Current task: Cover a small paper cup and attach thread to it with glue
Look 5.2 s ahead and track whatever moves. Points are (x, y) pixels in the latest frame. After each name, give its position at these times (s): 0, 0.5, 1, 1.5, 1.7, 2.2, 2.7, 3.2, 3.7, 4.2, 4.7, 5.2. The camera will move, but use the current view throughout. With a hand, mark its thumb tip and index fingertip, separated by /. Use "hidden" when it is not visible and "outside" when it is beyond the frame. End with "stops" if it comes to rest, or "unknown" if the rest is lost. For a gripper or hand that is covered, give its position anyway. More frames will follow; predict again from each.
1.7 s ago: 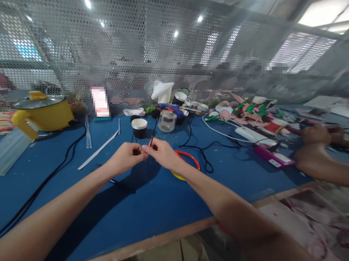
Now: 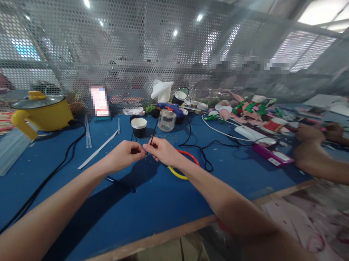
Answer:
thin black thread-wrapped stick: (152, 138) (152, 139) (152, 138) (152, 138) (151, 138) (152, 138) (150, 136) (151, 138) (152, 138) (150, 137) (152, 138) (136, 120)
left hand: (147, 154)/(145, 158) (151, 154)/(146, 158) (149, 155)/(146, 159) (150, 155)/(143, 158) (149, 155)/(142, 159) (146, 154)/(144, 157) (150, 153)/(143, 158) (149, 153)/(144, 158) (149, 153)/(146, 158) (151, 153)/(145, 159) (150, 154)/(146, 158) (147, 141)/(143, 142)

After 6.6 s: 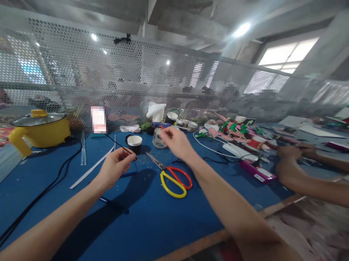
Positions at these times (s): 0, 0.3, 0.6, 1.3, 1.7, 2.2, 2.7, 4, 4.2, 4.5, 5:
blue hot glue gun: (166, 126) (165, 126) (164, 126) (173, 128) (166, 153) (164, 155) stops
left hand: (138, 154)/(134, 157) (135, 153)/(132, 156) (133, 150)/(129, 152) (131, 148)/(127, 150) (133, 150)/(130, 152) stops
right hand: (158, 133)/(160, 137) (165, 123)/(169, 129) (162, 129)/(165, 131) (171, 137)/(170, 136) (161, 162)/(157, 165) (158, 164)/(158, 171) (157, 164)/(159, 172) (158, 165)/(161, 173) unknown

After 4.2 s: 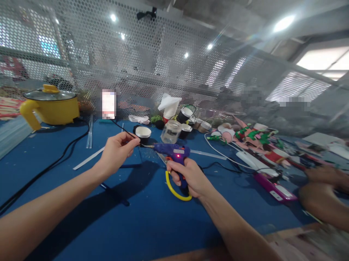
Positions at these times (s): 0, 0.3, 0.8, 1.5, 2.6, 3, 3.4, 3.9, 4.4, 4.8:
thin black thread-wrapped stick: (127, 133) (127, 133) (127, 133) (125, 131) (129, 133) (141, 142) (154, 165) (157, 166) (156, 161) (162, 157)
blue hot glue gun: (176, 152) (175, 152) (174, 154) (172, 155) (175, 120) (180, 122) stops
left hand: (141, 139)/(138, 141) (141, 139)/(138, 140) (141, 139)/(138, 141) (140, 138)/(137, 140) (141, 139)/(138, 141) (153, 160)/(149, 162) (158, 189)/(151, 191) (157, 197)/(147, 198) (154, 186)/(155, 187) (148, 170)/(148, 173)

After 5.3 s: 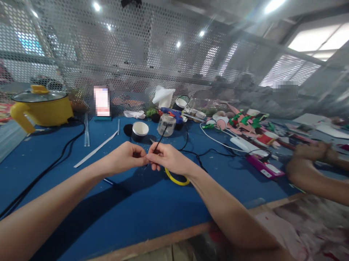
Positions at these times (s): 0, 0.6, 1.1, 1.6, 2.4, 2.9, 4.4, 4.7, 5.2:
thin black thread-wrapped stick: (158, 144) (161, 144) (163, 138) (159, 140) (174, 138) (163, 150) (177, 138) (172, 139) (174, 138)
left hand: (150, 161)/(144, 166) (149, 157)/(148, 159) (151, 156)/(146, 159) (149, 160)/(144, 166) (152, 150)/(145, 144) (151, 148)/(145, 144) (152, 150)/(146, 146) (154, 151)/(145, 146) (150, 148)/(144, 144)
right hand: (145, 157)/(150, 156) (147, 153)/(152, 153) (144, 150)/(153, 149) (146, 157)/(149, 154) (153, 143)/(158, 145) (155, 140)/(161, 144) (157, 139)/(161, 143) (158, 138)/(162, 144) (156, 141)/(161, 145)

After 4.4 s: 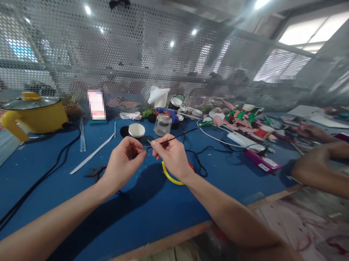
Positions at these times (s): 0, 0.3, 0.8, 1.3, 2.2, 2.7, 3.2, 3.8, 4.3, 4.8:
thin black thread-wrapped stick: (172, 139) (167, 140) (169, 139) (167, 141) (171, 141) (164, 142) (154, 152) (153, 154) (145, 142) (148, 149)
left hand: (148, 153)/(141, 149) (149, 153)/(141, 149) (145, 151)/(139, 147) (149, 152)/(141, 148) (147, 153)/(142, 151) (149, 152)/(142, 148) (147, 153)/(152, 152) (147, 153)/(150, 154) (141, 145)/(140, 144) (143, 145)/(140, 144)
right hand: (152, 141)/(156, 145) (153, 140)/(158, 146) (151, 143)/(156, 147) (153, 140)/(158, 146) (151, 144)/(155, 147) (152, 141)/(156, 148) (148, 146)/(154, 149) (146, 146)/(150, 151) (148, 143)/(152, 161) (147, 151)/(149, 154)

